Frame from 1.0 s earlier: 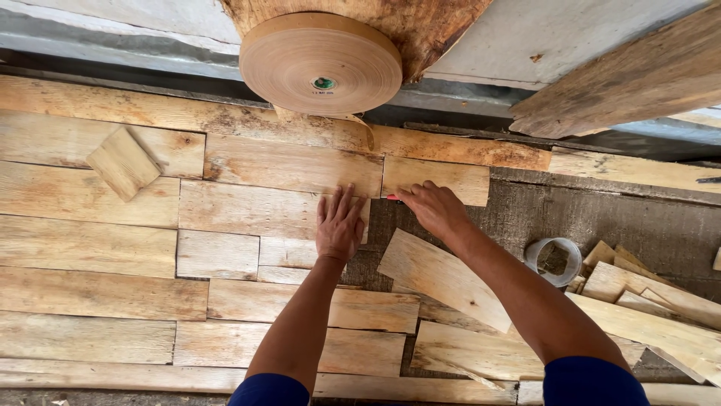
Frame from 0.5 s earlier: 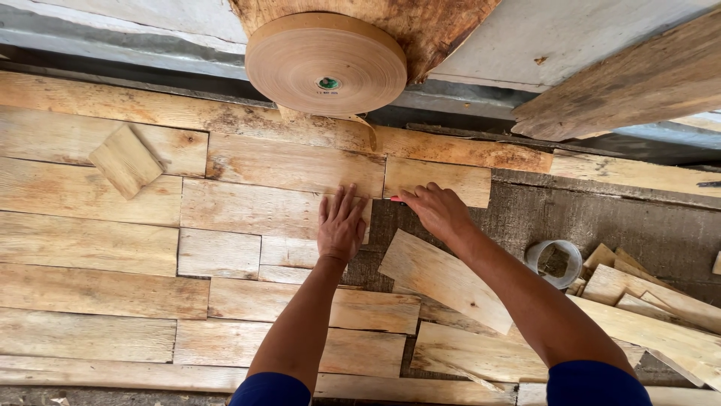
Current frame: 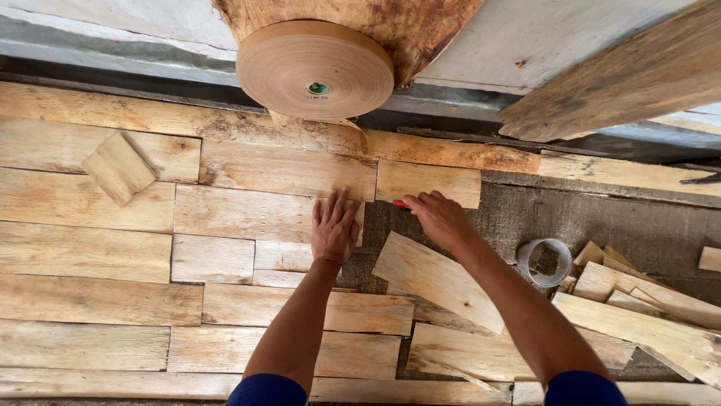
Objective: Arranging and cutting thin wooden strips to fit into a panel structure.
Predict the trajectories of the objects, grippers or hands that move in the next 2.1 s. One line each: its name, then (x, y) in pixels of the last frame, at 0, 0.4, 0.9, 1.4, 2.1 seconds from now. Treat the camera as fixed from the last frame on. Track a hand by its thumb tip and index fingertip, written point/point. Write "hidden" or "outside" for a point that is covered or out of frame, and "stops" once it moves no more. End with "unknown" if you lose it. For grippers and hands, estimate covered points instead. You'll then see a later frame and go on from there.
red utility knife: (401, 204) (411, 188) stops
right hand: (419, 212)/(409, 200) (408, 195)/(413, 185) (365, 217)/(373, 204) (367, 207)/(372, 200) (420, 167)/(425, 151)

